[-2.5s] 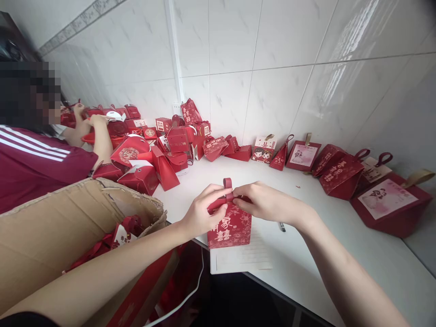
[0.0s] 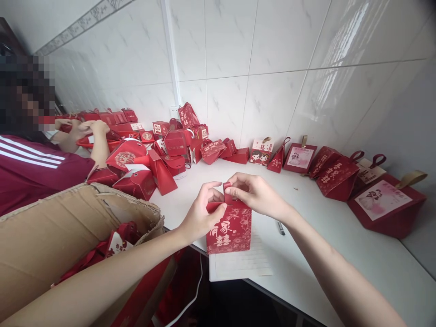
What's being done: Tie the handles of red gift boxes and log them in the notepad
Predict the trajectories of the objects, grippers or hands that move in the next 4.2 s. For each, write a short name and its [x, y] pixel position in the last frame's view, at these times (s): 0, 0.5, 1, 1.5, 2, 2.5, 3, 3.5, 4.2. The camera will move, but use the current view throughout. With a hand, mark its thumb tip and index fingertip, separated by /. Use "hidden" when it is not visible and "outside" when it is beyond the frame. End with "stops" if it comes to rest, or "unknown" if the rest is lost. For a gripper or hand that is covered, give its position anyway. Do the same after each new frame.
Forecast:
red gift box with gold Chinese characters and red loop handle: [230, 227] [229, 228] [230, 228] [238, 213] [239, 206] [240, 206] [240, 207] [241, 208] [241, 211]
left hand: [224, 205]/[222, 186] [224, 205]/[223, 186] [223, 205]/[223, 187] [225, 208]/[221, 187] [229, 209]/[226, 194] [229, 211]/[227, 194] [230, 211]/[227, 194] stops
right hand: [226, 189]/[229, 192] [237, 205]/[236, 212] [232, 202]/[229, 200] [238, 177]/[239, 179] [250, 177]/[244, 157] [250, 175]/[240, 159] [247, 175]/[241, 158] [247, 174]/[240, 156] [244, 172]/[243, 177]

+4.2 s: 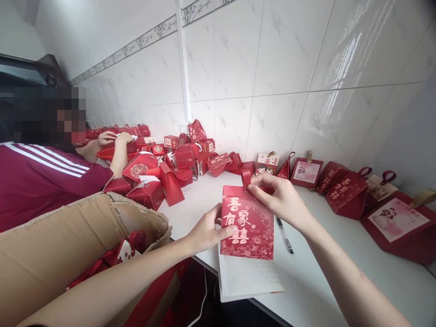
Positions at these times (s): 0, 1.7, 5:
red gift box with gold Chinese characters and red loop handle: [247, 223] [158, 221] outside
black and clear pen: [285, 236] [277, 236] [236, 229]
left hand: [237, 226]/[235, 209] [144, 228]/[155, 225] outside
right hand: [250, 185]/[249, 190] [274, 226]/[271, 225] [237, 227]/[233, 223]

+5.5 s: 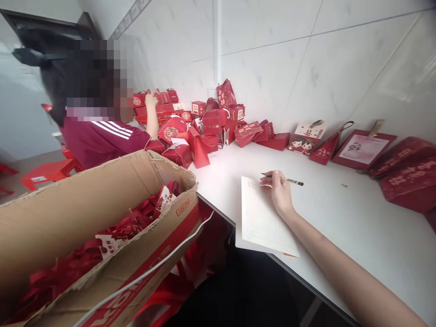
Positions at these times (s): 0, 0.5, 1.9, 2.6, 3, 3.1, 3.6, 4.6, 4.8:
black and clear pen: [285, 179] [274, 186] [264, 190] [263, 190] [263, 190] [264, 188] [285, 187] [280, 191] [280, 191]
right hand: [273, 171]/[265, 178] [255, 185]/[260, 189] [242, 192]/[252, 200] [243, 195]/[252, 201] [244, 196]/[253, 201] [245, 193]/[254, 199] [278, 180]/[272, 176] outside outside

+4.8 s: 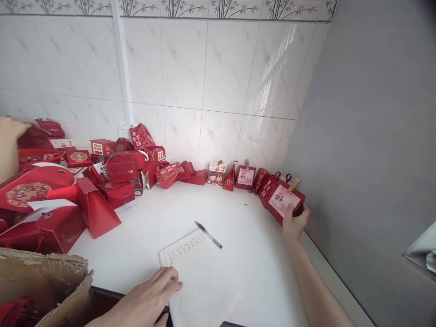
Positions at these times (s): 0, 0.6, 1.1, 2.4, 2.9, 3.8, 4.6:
red gift box with pink picture and gold loop handle: [284, 203] [189, 243] [185, 247] stops
white lined notepad: [199, 282] [200, 300] stops
left hand: [160, 313]/[185, 296] [165, 235]/[161, 222] [176, 228]/[170, 226] [178, 227]/[187, 214] [178, 226]/[187, 214] [176, 226]/[186, 215] [175, 228]/[173, 206]
right hand: [290, 203]/[297, 202] [193, 238]/[193, 230] [188, 223]/[187, 225] [184, 226]/[190, 222] [187, 224]/[191, 222] [187, 225]/[187, 219] [186, 222]/[187, 227]

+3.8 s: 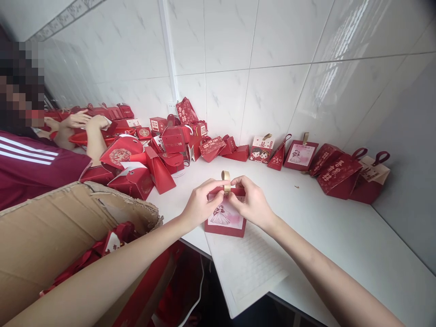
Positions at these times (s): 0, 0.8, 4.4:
red gift box with pink picture and gold loop handle: [226, 214] [226, 214] [7, 268]
left hand: [222, 193]/[232, 184] [220, 194]/[219, 174] outside
right hand: [232, 193]/[232, 188] [232, 191]/[232, 196] [228, 220]/[224, 215]

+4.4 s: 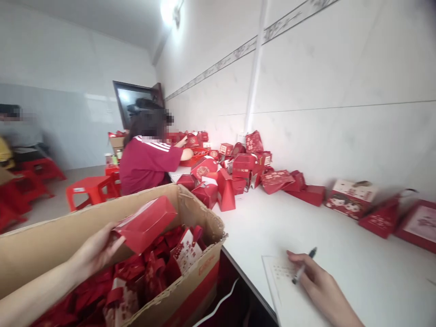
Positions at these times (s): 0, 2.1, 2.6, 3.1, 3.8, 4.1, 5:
red gift box with pink picture and gold loop handle: [145, 223] [163, 232] [170, 240] hidden hidden hidden hidden
black and clear pen: [305, 265] hidden [310, 267] [335, 257] [336, 289] [329, 275] [330, 275]
left hand: [120, 227]/[128, 219] [148, 225]/[150, 224] [173, 256]/[181, 243] [211, 224]/[222, 221] outside/[304, 322] outside/[305, 325] outside/[305, 325]

